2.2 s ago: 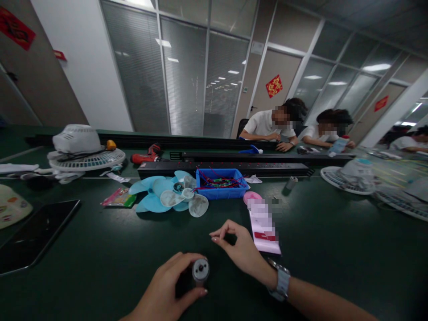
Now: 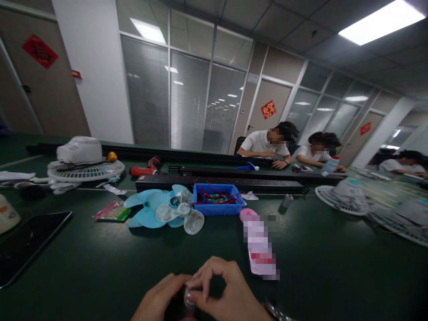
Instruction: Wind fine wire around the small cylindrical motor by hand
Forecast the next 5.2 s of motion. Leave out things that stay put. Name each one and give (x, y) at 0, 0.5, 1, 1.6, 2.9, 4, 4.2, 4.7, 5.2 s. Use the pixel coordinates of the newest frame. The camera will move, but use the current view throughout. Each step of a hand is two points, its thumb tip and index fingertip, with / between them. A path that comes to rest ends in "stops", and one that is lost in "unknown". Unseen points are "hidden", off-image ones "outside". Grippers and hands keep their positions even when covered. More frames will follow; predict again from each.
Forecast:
small silver cylindrical motor: (190, 300) hidden hidden (188, 300) (181, 307) stops
right hand: (192, 298)/(203, 300) (186, 303)/(207, 296) (190, 297)/(210, 302) (190, 295)/(208, 306) (181, 305)/(198, 308) (177, 304)/(200, 305) (183, 305)/(200, 311) (182, 306)/(202, 312) (178, 303)/(201, 308)

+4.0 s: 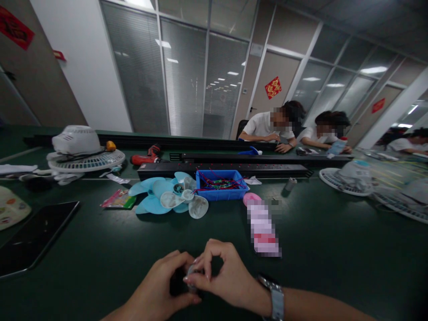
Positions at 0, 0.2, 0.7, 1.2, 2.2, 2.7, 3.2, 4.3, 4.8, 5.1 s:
right hand: (187, 281)/(208, 281) (193, 282)/(208, 286) (192, 283)/(210, 287) (188, 280)/(210, 284) (190, 280)/(206, 284) (197, 285)/(206, 288) (189, 281)/(208, 283) (191, 282)/(212, 286) (195, 284)/(206, 289) (195, 282)/(208, 284)

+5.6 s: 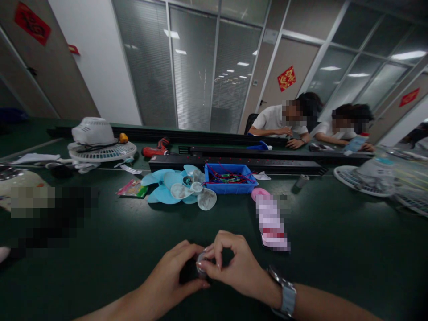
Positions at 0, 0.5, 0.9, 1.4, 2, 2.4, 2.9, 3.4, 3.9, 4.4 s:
right hand: (203, 266)/(218, 269) (202, 268)/(218, 271) (201, 265)/(219, 270) (205, 267)/(217, 272) (199, 268)/(218, 270) (205, 268)/(217, 273) (201, 267)/(220, 270) (218, 235)/(231, 238) (220, 246)/(230, 246) (204, 272)/(220, 283)

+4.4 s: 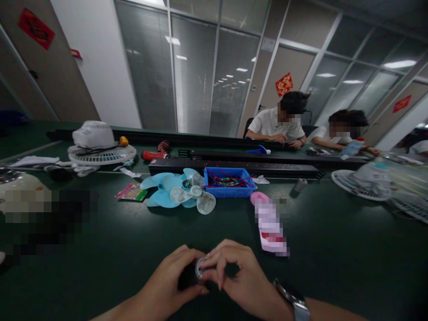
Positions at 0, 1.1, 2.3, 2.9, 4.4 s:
right hand: (203, 277)/(219, 288) (194, 274)/(217, 276) (203, 276)/(210, 273) (203, 275)/(211, 273) (205, 269)/(211, 273)

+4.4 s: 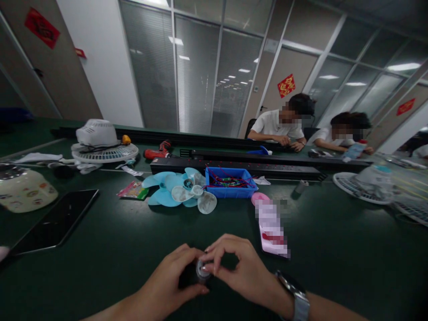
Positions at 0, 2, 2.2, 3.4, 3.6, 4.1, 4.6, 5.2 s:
right hand: (206, 267)/(212, 272) (201, 273)/(210, 274) (198, 273)/(210, 266) (240, 229)/(238, 231) (240, 232)/(238, 234) (215, 261)/(213, 269) (207, 276)/(210, 282) (201, 272)/(212, 276)

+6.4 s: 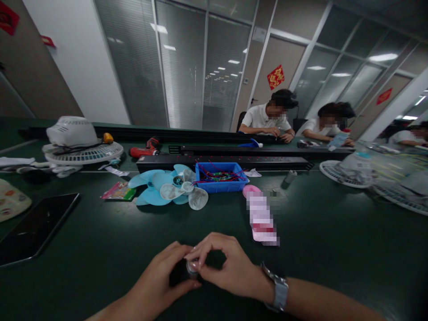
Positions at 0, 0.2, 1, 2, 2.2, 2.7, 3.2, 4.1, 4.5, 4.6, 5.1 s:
right hand: (195, 268)/(199, 269) (194, 267)/(201, 268) (191, 266)/(199, 260) (235, 219)/(231, 219) (236, 219)/(232, 219) (210, 249)/(208, 247) (199, 261)/(197, 264) (186, 267)/(202, 265) (195, 264)/(194, 266) (195, 265)/(193, 268) (185, 270)/(203, 264)

